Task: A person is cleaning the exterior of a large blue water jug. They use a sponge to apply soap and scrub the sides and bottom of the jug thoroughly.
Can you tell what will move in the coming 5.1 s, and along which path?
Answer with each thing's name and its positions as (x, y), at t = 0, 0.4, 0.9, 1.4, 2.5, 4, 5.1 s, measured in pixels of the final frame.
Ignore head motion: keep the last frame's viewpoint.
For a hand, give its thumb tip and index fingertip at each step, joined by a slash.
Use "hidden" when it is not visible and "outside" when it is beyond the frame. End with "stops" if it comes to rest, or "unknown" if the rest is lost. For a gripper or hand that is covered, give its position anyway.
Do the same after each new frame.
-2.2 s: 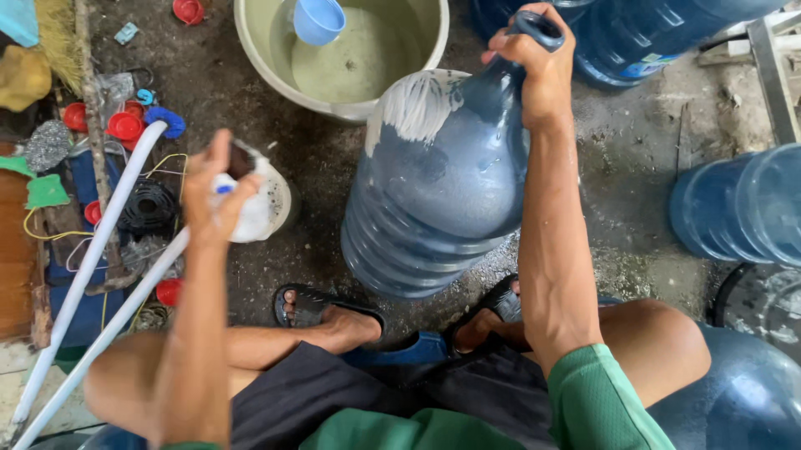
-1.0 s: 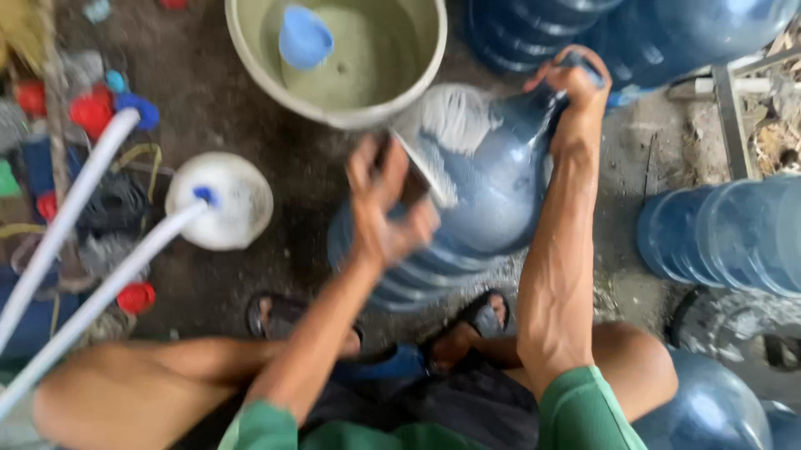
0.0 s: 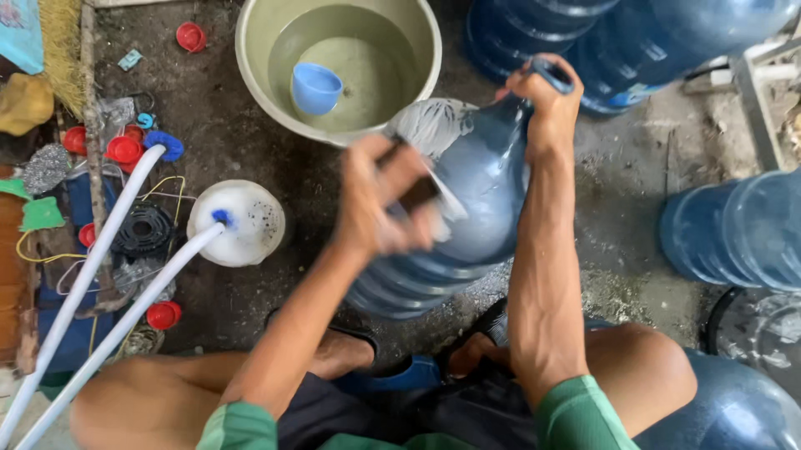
large blue water jug: (444, 206) (431, 219) (431, 205) (432, 217) (431, 217) (424, 230) (412, 236)
dark hand scrub brush: (419, 185) (402, 163) (381, 130) (372, 145) (436, 125) (440, 143) (393, 175)
left hand: (431, 216)/(423, 161) (429, 174)/(407, 125) (404, 148)/(383, 104) (389, 156)/(373, 121) (454, 154)/(407, 80) (456, 179)/(429, 109) (403, 209)/(360, 124)
right hand: (516, 86)/(523, 71) (471, 90)/(494, 71) (505, 91)/(519, 76) (508, 106)/(520, 92) (489, 85)/(507, 74) (500, 91)/(503, 89) (464, 92)/(472, 84)

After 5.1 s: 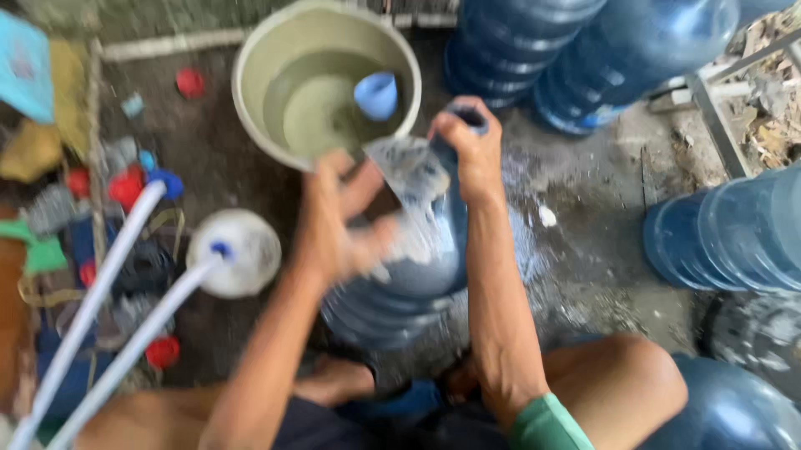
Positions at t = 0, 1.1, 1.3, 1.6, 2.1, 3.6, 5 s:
large blue water jug: (400, 250) (406, 223) (409, 224) (403, 220) (396, 222) stops
dark hand scrub brush: (379, 194) (356, 202) (364, 213) (350, 202) (330, 192) (332, 197) (361, 149)
left hand: (390, 224)/(347, 151) (379, 231)/(338, 183) (390, 241)/(352, 199) (377, 231)/(334, 191) (338, 207)/(310, 177) (341, 206)/(318, 170) (387, 161)/(360, 114)
right hand: (439, 118)/(445, 111) (475, 99)/(481, 99) (486, 106)/(489, 104) (479, 100)/(479, 100) (461, 101)/(486, 89) (465, 102)/(469, 93) (451, 100)/(469, 93)

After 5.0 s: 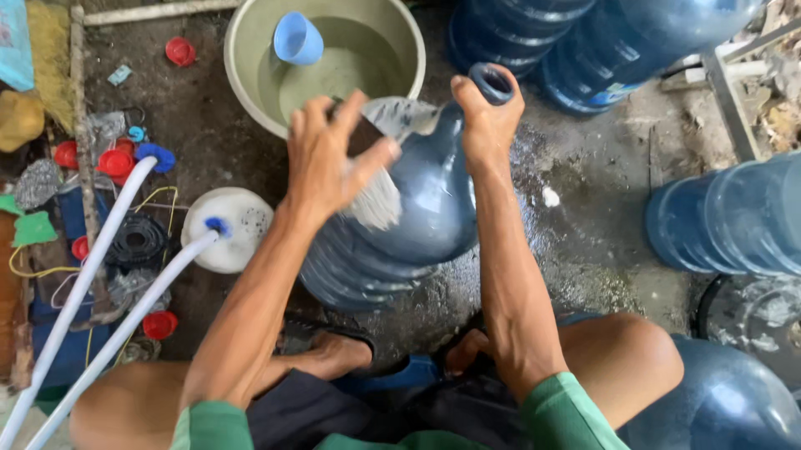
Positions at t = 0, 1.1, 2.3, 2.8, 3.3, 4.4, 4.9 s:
large blue water jug: (394, 206) (401, 218) (376, 198) (383, 217) (400, 261) (397, 240) (400, 228)
dark hand scrub brush: (363, 131) (398, 123) (445, 217) (337, 145) (383, 183) (366, 153) (445, 240)
left hand: (391, 144)/(362, 93) (425, 142)/(379, 78) (473, 271)/(469, 174) (368, 161)/(321, 106) (415, 201)/(360, 143) (388, 159)/(366, 125) (471, 274)/(462, 226)
right hand: (459, 80)/(478, 71) (454, 89)/(463, 83) (479, 77)/(473, 73) (455, 105)/(462, 97) (396, 109)/(432, 102) (444, 96)/(466, 93) (459, 85)/(481, 78)

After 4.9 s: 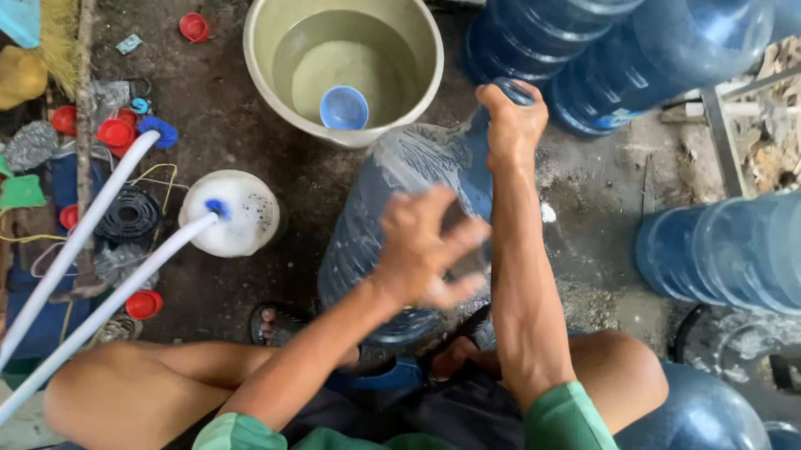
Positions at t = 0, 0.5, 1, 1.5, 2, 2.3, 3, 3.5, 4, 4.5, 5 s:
large blue water jug: (407, 225) (422, 220) (421, 222) (416, 227) (424, 237) (433, 240) (443, 240) (448, 244) (448, 247) (428, 250) (399, 250)
dark hand scrub brush: (461, 240) (455, 261) (395, 186) (427, 187) (461, 219) (439, 226) (402, 180) (439, 242) (408, 182) (415, 163) (458, 239)
left hand: (483, 276)/(478, 228) (478, 289)/(467, 242) (414, 203)/(400, 165) (458, 209)/(445, 156) (482, 268)/(489, 208) (463, 279)/(463, 219) (425, 198)/(410, 161) (461, 288)/(450, 227) (417, 195)/(409, 161) (435, 166)/(435, 150) (476, 287)/(478, 226)
right hand: (483, 88)/(503, 85) (522, 98)/(543, 94) (526, 92)/(546, 91) (521, 98)/(540, 93) (525, 112)/(544, 99) (525, 116)/(545, 102) (546, 117)/(558, 107) (551, 122)/(561, 112) (537, 124)/(543, 113) (513, 124)/(529, 110) (462, 111)/(491, 98)

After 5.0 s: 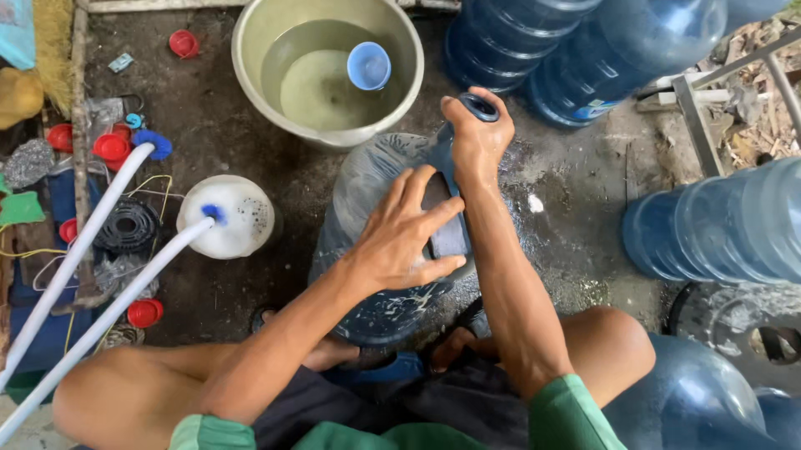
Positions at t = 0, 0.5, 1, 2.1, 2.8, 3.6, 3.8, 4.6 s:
large blue water jug: (390, 238) (395, 240) (381, 214) (371, 217) (355, 195) (374, 188) (379, 204) (369, 199)
dark hand scrub brush: (443, 219) (365, 155) (421, 202) (349, 152) (424, 181) (460, 189) (393, 113) (402, 162)
left hand: (463, 262)/(461, 206) (392, 175)/(379, 137) (441, 208)/(434, 174) (382, 191)/(364, 138) (446, 229)/(452, 171) (463, 227)/(475, 164) (420, 138)/(385, 74) (423, 193)/(402, 137)
right hand: (440, 102)/(466, 89) (439, 133)/(452, 111) (423, 90)/(442, 82) (422, 103)/(451, 107) (442, 104)/(448, 92) (463, 91)/(472, 82) (458, 91)/(469, 83) (461, 97)/(485, 93)

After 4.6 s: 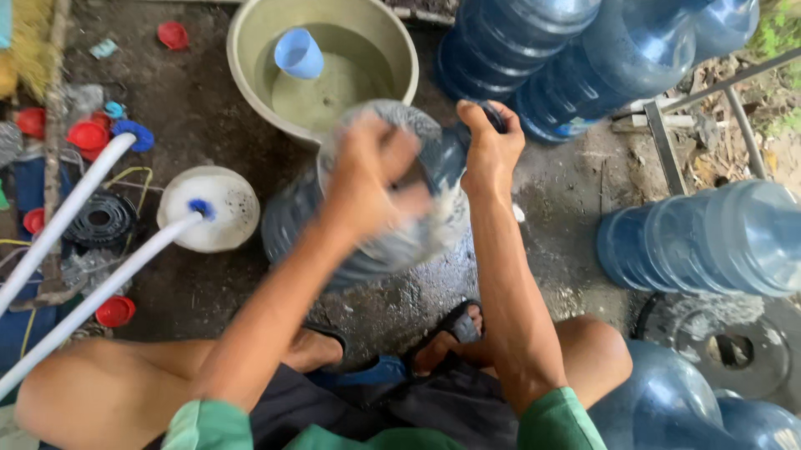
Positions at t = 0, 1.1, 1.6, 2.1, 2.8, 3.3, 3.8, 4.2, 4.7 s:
large blue water jug: (365, 200) (395, 203) (433, 172) (425, 194) (398, 229) (402, 222) (401, 211) (401, 206) (402, 204)
dark hand scrub brush: (403, 165) (429, 209) (228, 192) (227, 187) (227, 197) (221, 205) (217, 202) (229, 203) (238, 210)
left hand: (421, 196)/(405, 140) (455, 247)/(443, 190) (240, 187)/(212, 191) (230, 183)/(228, 184) (251, 194)/(222, 191) (195, 172)/(209, 205) (226, 214)/(202, 214) (236, 214)/(213, 218) (244, 218)/(233, 204)
right hand: (461, 106)/(483, 104) (537, 136)/(553, 141) (501, 103)/(526, 95) (568, 121)/(570, 124) (504, 212)/(498, 220) (366, 211)/(383, 191) (381, 177)/(382, 167) (380, 166)/(384, 160) (392, 160)/(389, 157)

